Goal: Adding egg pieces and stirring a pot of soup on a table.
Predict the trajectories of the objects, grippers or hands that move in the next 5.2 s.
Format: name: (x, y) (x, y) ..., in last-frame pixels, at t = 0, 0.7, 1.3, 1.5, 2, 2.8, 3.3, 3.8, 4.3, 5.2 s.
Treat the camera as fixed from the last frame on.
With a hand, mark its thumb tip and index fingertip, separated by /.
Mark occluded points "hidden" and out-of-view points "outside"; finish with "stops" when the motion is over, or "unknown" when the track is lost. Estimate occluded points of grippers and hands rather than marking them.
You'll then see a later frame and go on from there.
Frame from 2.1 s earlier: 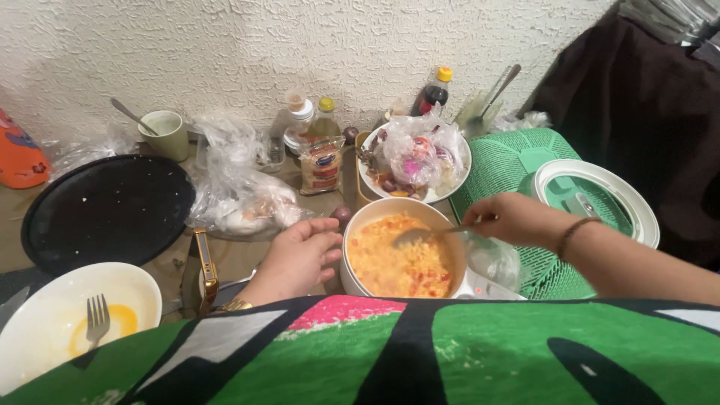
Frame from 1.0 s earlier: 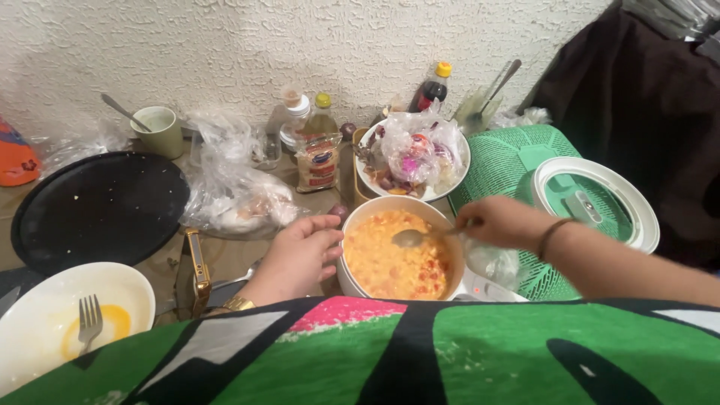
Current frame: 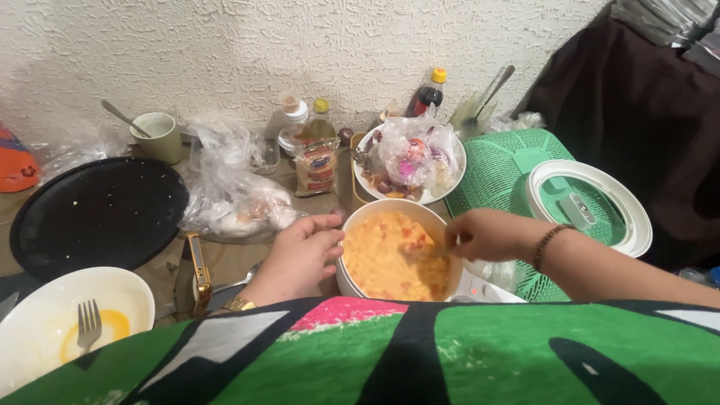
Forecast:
metal spoon: (432, 251) (446, 229) (440, 265) (439, 236) (443, 225) (433, 241) (443, 245) (452, 282) (432, 296) (430, 305)
left hand: (336, 234)/(340, 225) (339, 236)/(341, 227) (329, 234)/(334, 223) (327, 236)/(332, 226) (350, 254)/(346, 241) (358, 270)/(347, 256) (360, 264)/(351, 249) (355, 233)/(358, 222) stops
right hand: (453, 255)/(453, 252) (476, 223)/(472, 222) (459, 270)/(455, 269) (477, 238)/(474, 236) (472, 222)/(466, 218) (454, 212)/(441, 217) (470, 223)/(454, 224) (489, 271)/(483, 276) (461, 306)/(454, 298) (454, 310)/(447, 300)

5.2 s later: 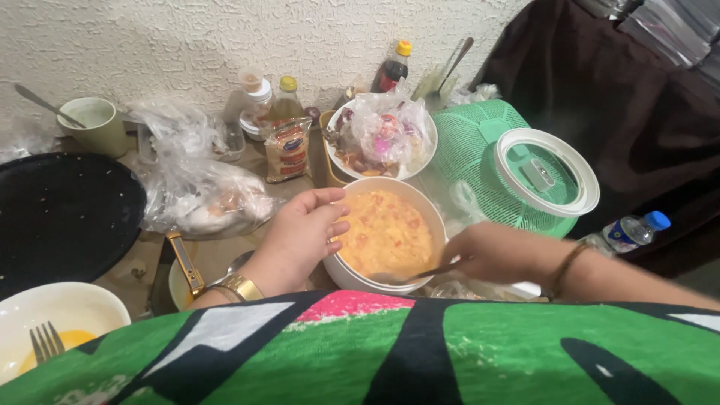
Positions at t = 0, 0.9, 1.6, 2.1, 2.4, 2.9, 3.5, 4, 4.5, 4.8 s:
metal spoon: (419, 275) (421, 225) (419, 207) (409, 214) (416, 202) (415, 189) (399, 252) (422, 227) (435, 226) (430, 191)
left hand: (340, 208)/(343, 198) (334, 209)/(339, 200) (331, 210)/(336, 200) (332, 213)/(336, 203) (330, 211)/(334, 202) (339, 210)/(343, 200) (340, 195)/(344, 186) (320, 192)/(323, 184) (330, 216)/(327, 205) (351, 224)/(340, 210)
right hand: (443, 275)/(434, 268) (453, 223)/(442, 223) (458, 204)/(449, 204) (443, 213)/(435, 210) (456, 187)/(433, 191) (430, 184)/(444, 182) (416, 253)/(422, 251) (448, 221)/(441, 223) (454, 216)/(446, 214) (450, 195)/(442, 191)

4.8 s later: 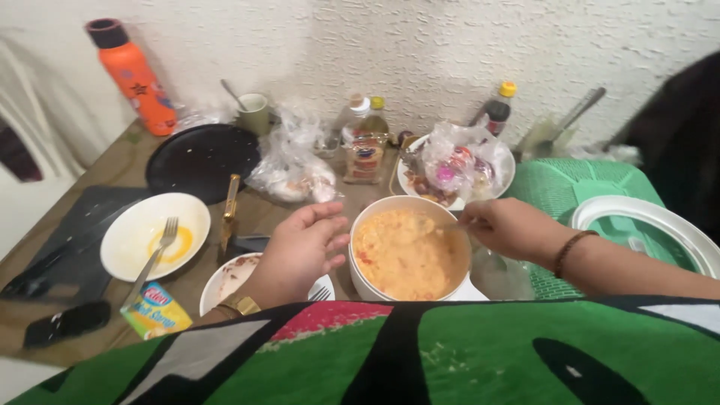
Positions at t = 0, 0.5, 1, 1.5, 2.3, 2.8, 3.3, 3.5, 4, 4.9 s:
metal spoon: (448, 226) (434, 214) (425, 214) (461, 247) (438, 246) (437, 261) (441, 249) (438, 246) (435, 254) (411, 259)
left hand: (335, 221)/(340, 209) (337, 237)/(339, 224) (335, 239)/(335, 224) (328, 244)/(330, 231) (324, 255)/(325, 241) (324, 256)/(323, 243) (329, 254)/(329, 241) (325, 254)/(328, 242) (313, 236)/(321, 226) (308, 216)/(318, 212)
right hand: (465, 237)/(462, 231) (462, 224)/(458, 217) (451, 218)/(450, 213) (480, 251)/(479, 251) (455, 244)/(453, 238) (451, 253)/(449, 251) (456, 249)/(460, 244) (472, 252)/(467, 243) (453, 266)/(456, 262) (428, 262)/(426, 255)

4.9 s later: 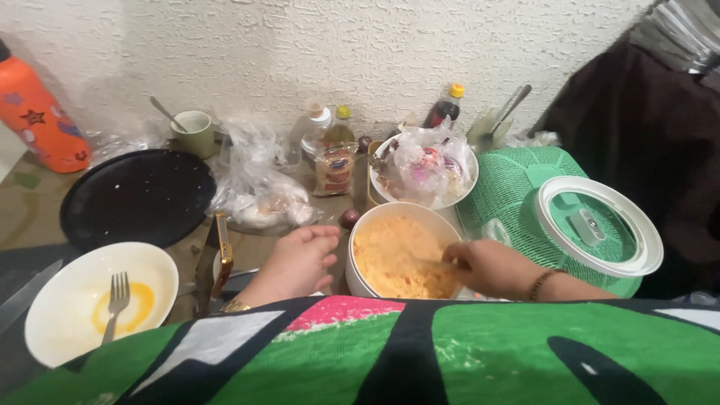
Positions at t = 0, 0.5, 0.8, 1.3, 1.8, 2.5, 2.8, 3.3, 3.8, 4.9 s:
metal spoon: (434, 264) (435, 270) (453, 250) (446, 258) (429, 266) (444, 246) (429, 275) (451, 262) (455, 256) (466, 267)
left hand: (334, 242)/(337, 236) (335, 252)/(337, 247) (337, 251)/(338, 247) (346, 253)/(346, 248) (346, 251)/(346, 244) (343, 249)/(345, 244) (347, 248)/(349, 242) (354, 247)/(355, 245) (360, 238)/(362, 233) (373, 230)/(378, 228)
right hand: (453, 264)/(448, 258) (458, 275)/(454, 268) (468, 252)/(470, 250) (467, 276)/(466, 266) (443, 266)/(442, 261) (477, 261)/(473, 259) (444, 278)/(445, 274) (470, 265)/(467, 259) (477, 264)/(475, 261) (492, 258)/(494, 256)

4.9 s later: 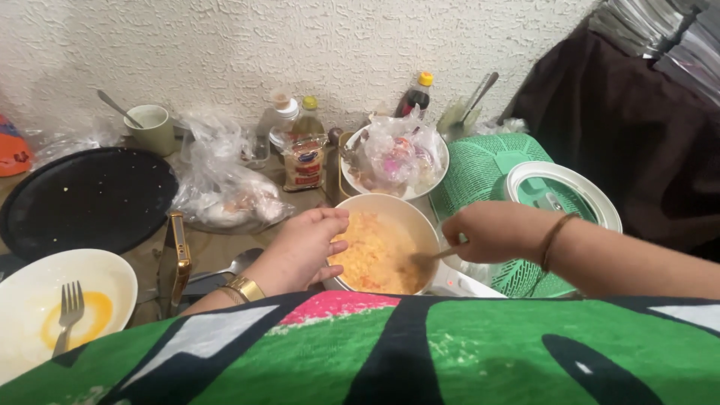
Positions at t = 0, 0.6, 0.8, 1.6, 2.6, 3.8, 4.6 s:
metal spoon: (436, 255) (433, 267) (419, 262) (415, 247) (436, 249) (435, 246) (430, 282)
left hand: (343, 222)/(349, 220) (344, 221)/(349, 218) (340, 216)/(346, 214) (330, 215)/(337, 215) (326, 230)/(329, 223) (337, 215)/(341, 212) (328, 218)/(337, 220)
right hand: (461, 245)/(463, 243) (444, 259)/(451, 255) (430, 265)/(440, 271) (445, 253)/(451, 257) (450, 228)/(451, 225) (464, 254)/(473, 258) (451, 279)/(459, 279)

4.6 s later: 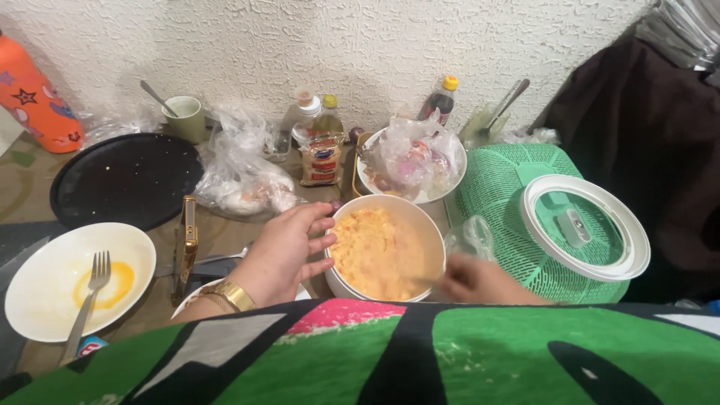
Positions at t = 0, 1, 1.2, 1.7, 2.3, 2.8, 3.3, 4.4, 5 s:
metal spoon: (423, 281) (408, 253) (401, 237) (426, 210) (400, 225) (429, 219) (443, 242) (423, 258) (441, 274)
left hand: (319, 208)/(331, 211) (275, 200)/(300, 217) (275, 199)/(302, 214) (280, 224)/(303, 233) (290, 241)/(313, 243) (295, 222)/(322, 227) (298, 200)/(324, 217) (288, 211)/(318, 227) (275, 200)/(314, 218)
right hand: (444, 281)/(453, 282) (435, 262)/(433, 257) (431, 243)/(424, 241) (443, 211)/(439, 212) (422, 208)/(411, 209) (449, 220)/(440, 217) (466, 247)/(454, 238) (443, 261)/(443, 258) (462, 273)/(471, 273)

